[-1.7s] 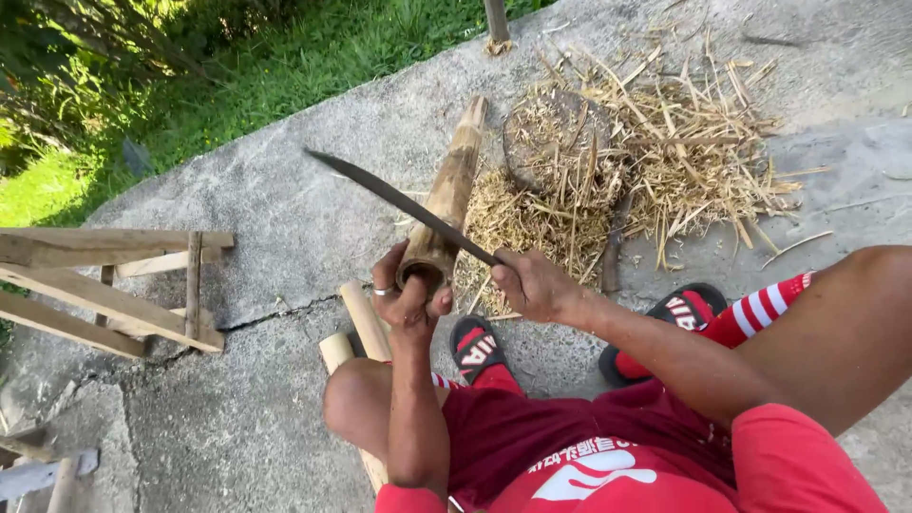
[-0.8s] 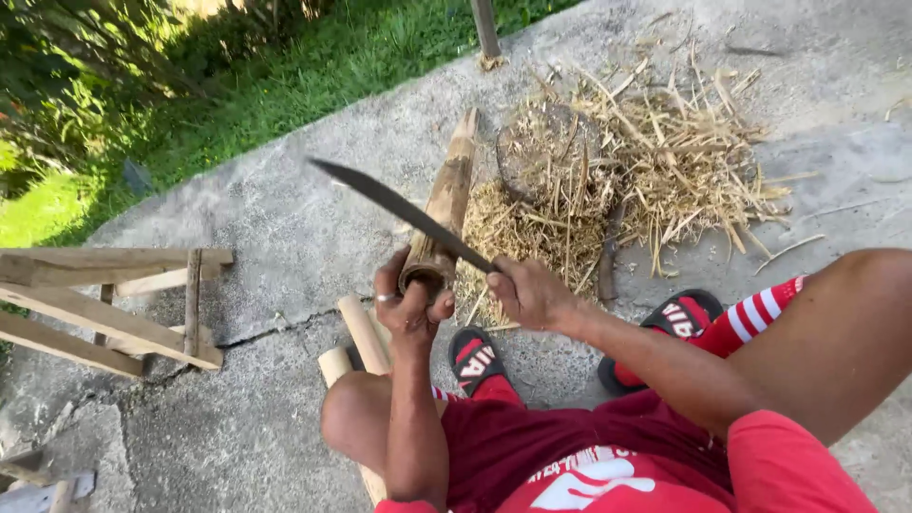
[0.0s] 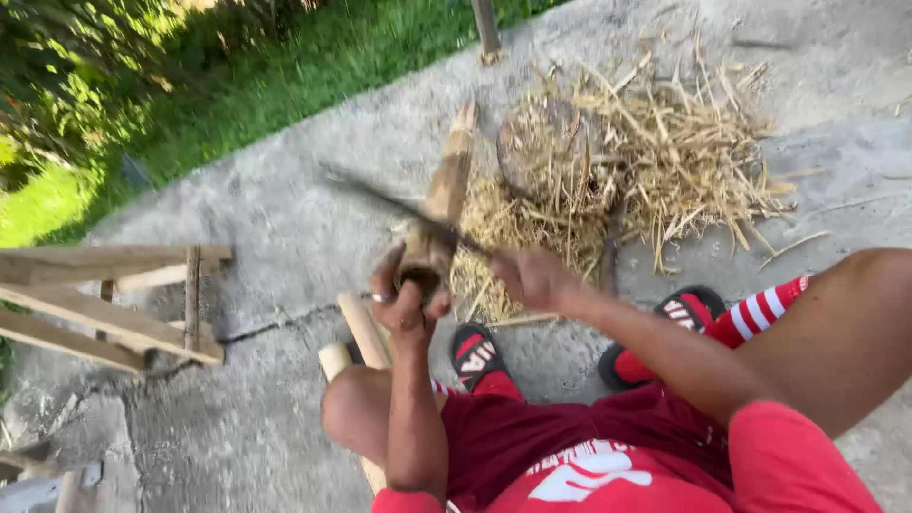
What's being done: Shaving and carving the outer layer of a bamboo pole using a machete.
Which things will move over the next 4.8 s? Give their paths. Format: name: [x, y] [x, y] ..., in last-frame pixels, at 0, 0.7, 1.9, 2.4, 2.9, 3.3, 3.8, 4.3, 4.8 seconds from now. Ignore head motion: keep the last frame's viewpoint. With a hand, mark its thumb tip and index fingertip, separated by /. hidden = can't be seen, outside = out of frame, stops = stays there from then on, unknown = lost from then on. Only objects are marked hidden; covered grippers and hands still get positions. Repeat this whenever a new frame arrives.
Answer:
long machete: [435, 225] [426, 242] [416, 222] [453, 197] [416, 238] [558, 214] [598, 248] [593, 254] [544, 199]
tapered hollow bamboo pole: [445, 200] [448, 196] [434, 188] [432, 188] [437, 188] [423, 189] [446, 122] [447, 146] [457, 164]
left hand: [453, 288]/[425, 271] [451, 294]/[421, 278] [439, 280]/[419, 268] [432, 283]/[416, 278] [430, 281]/[413, 276] [434, 250]/[394, 244] [411, 144]/[391, 154] [430, 200]/[414, 199] [456, 232]/[446, 215]
right hand: [498, 285]/[504, 290] [486, 275]/[499, 277] [475, 265]/[487, 276] [487, 240]/[500, 266] [475, 266]/[488, 280] [561, 231]/[549, 267] [596, 263]/[585, 272] [595, 291]/[587, 286] [570, 261]/[567, 255]

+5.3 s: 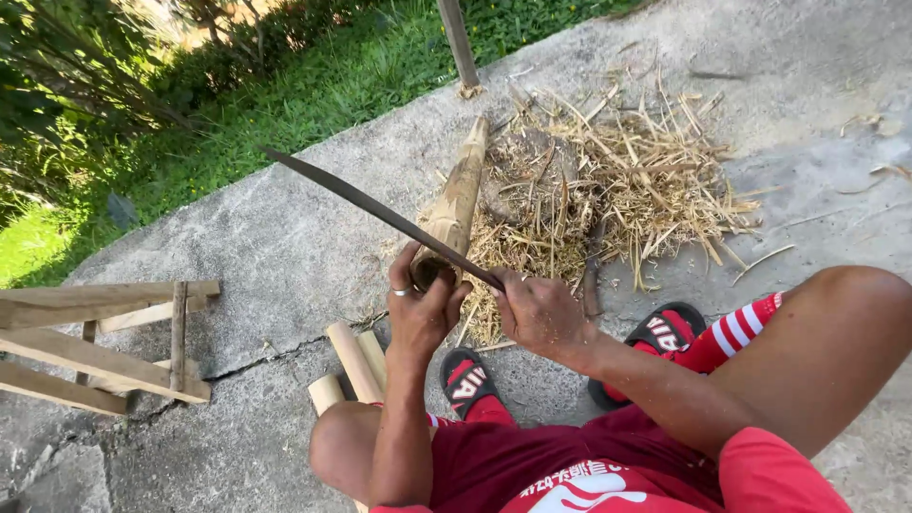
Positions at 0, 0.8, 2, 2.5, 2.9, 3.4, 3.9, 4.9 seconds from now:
long machete: [432, 242] [447, 218] [431, 258] [453, 230] [450, 225] [452, 228] [452, 216] [501, 212]
left hand: [470, 287]/[449, 274] [470, 276]/[451, 275] [468, 281]/[442, 277] [467, 279]/[442, 274] [472, 283]/[446, 274] [468, 276]/[444, 268] [464, 280]/[442, 273] [453, 275]/[430, 267]
right hand: [499, 294]/[497, 270] [503, 273]/[502, 262] [501, 281]/[500, 265] [514, 260]/[515, 254] [511, 273]/[513, 264] [507, 268]/[514, 262] [509, 264]/[510, 256] [536, 258]/[540, 255]

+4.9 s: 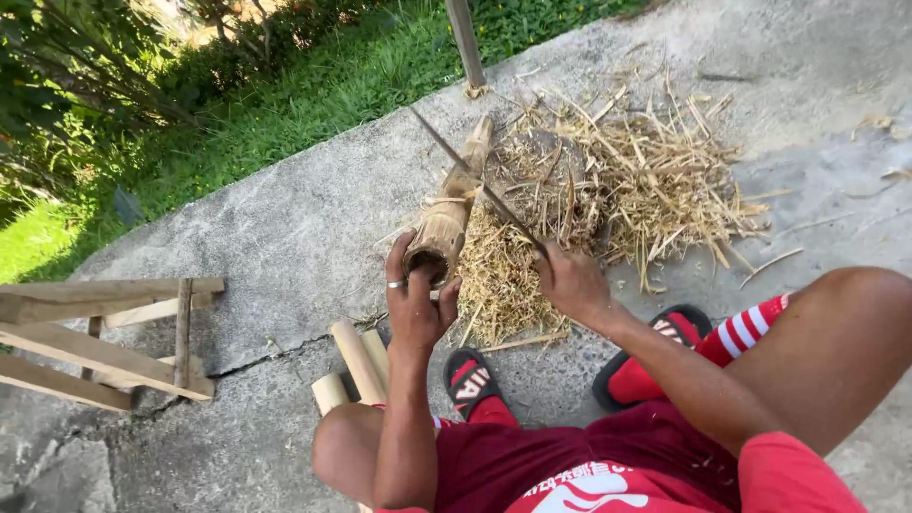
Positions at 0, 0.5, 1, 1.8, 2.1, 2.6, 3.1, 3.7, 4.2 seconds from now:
long machete: [506, 212] [467, 217] [501, 209] [437, 235] [454, 231] [437, 243] [452, 217] [495, 202] [427, 253]
left hand: [457, 274]/[434, 266] [450, 270]/[427, 264] [448, 278]/[425, 271] [462, 285]/[421, 272] [460, 282]/[418, 270] [463, 281]/[421, 272] [456, 274]/[418, 270] [441, 268]/[410, 245] [463, 283]/[440, 266]
right hand: [540, 259]/[544, 257] [521, 256]/[525, 257] [533, 252]/[535, 258] [501, 276]/[504, 268] [504, 266]/[509, 267] [497, 274]/[498, 265] [494, 267]/[496, 265] [518, 247]/[522, 256] [489, 296]/[490, 278]

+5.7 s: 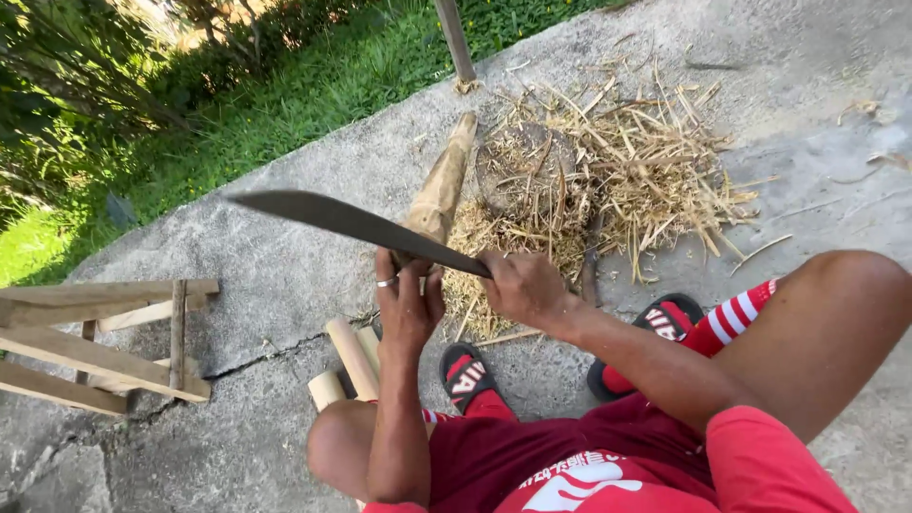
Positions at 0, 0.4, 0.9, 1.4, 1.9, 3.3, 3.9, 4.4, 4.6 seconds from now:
long machete: [416, 245] [433, 223] [442, 214] [473, 223] [433, 244] [426, 249] [460, 225] [432, 248] [460, 217]
tapered hollow bamboo pole: [440, 191] [445, 193] [443, 186] [444, 192] [447, 194] [448, 193] [453, 205] [448, 193] [447, 196]
left hand: [435, 268]/[428, 259] [440, 267]/[429, 261] [438, 265]/[430, 256] [438, 273]/[424, 264] [452, 274]/[432, 270] [447, 274]/[424, 273] stops
right hand: [489, 272]/[487, 258] [488, 263]/[488, 253] [494, 258]/[499, 256] [509, 267]/[514, 272] [491, 280]/[491, 266] [492, 283]/[492, 269] [507, 262]/[513, 263] [488, 279]/[492, 272] [494, 255]/[498, 259]

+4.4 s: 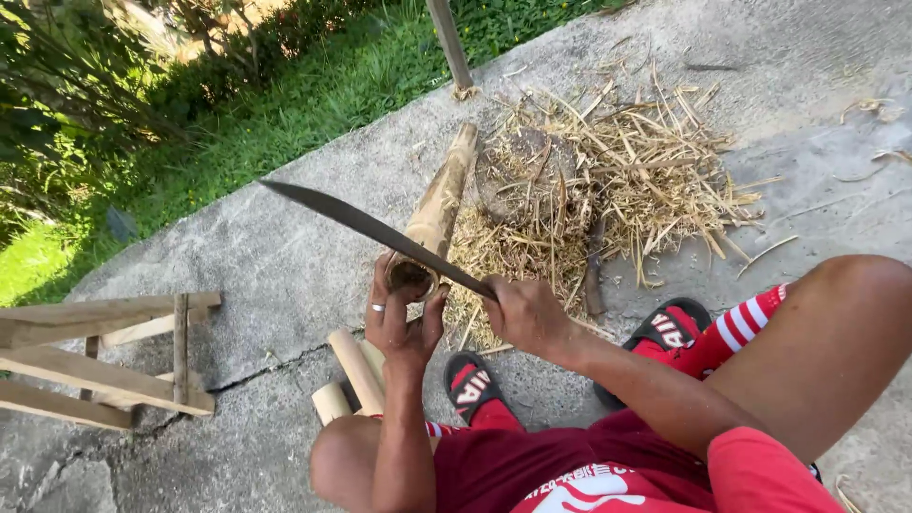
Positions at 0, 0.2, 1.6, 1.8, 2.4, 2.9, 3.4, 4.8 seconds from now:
long machete: [428, 258] [455, 225] [441, 237] [417, 245] [431, 245] [438, 237] [443, 242] [443, 215]
tapered hollow bamboo pole: [442, 204] [441, 207] [438, 203] [436, 206] [436, 211] [434, 216] [429, 206] [420, 207]
right hand: [485, 288]/[489, 280] [491, 263]/[495, 266] [490, 286]/[490, 276] [482, 290]/[479, 269] [485, 285]/[487, 275] [489, 273]/[493, 269] [496, 278]/[498, 271] [487, 261]/[492, 260]

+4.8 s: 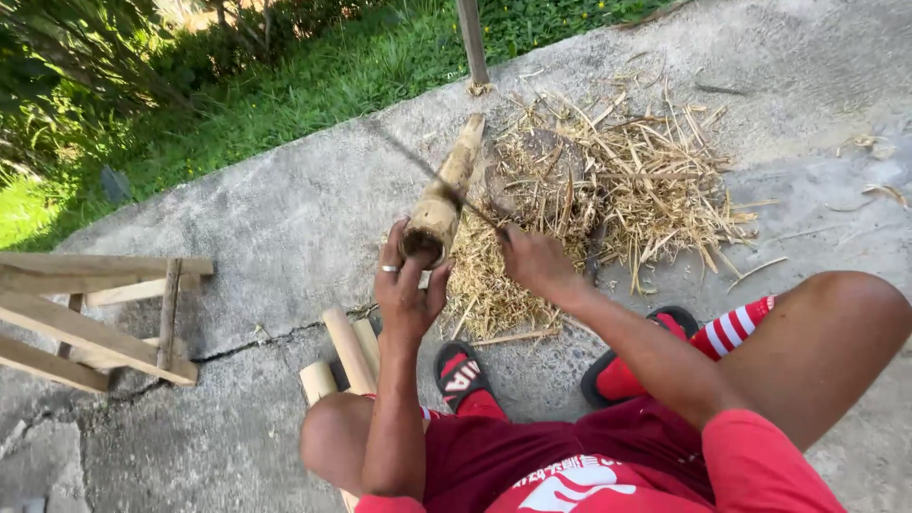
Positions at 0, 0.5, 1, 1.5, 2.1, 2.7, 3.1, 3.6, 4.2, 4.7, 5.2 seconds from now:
long machete: [462, 201] [459, 211] [442, 234] [475, 201] [458, 213] [436, 216] [430, 224] [451, 218] [444, 216] [458, 212] [545, 248]
tapered hollow bamboo pole: [446, 187] [455, 187] [457, 194] [458, 196] [448, 187] [446, 188] [444, 182] [444, 197] [439, 194] [439, 189] [392, 198]
left hand: [448, 267]/[432, 261] [452, 270]/[436, 263] [452, 272]/[436, 263] [451, 269]/[436, 262] [441, 261]/[428, 256] [442, 256]/[428, 250] [439, 256]/[425, 250] [436, 250]/[422, 247] [430, 254]/[417, 252] [432, 254]/[420, 253] [348, 250]/[338, 257]
right hand: [500, 250]/[504, 251] [496, 258]/[503, 261] [495, 263]/[499, 255] [509, 233]/[516, 236] [499, 251]/[504, 252] [485, 256]/[493, 257] [482, 254]/[488, 249] [490, 253]/[497, 258] [484, 259]/[490, 263] [479, 256]/[485, 263] [551, 290]/[553, 295]

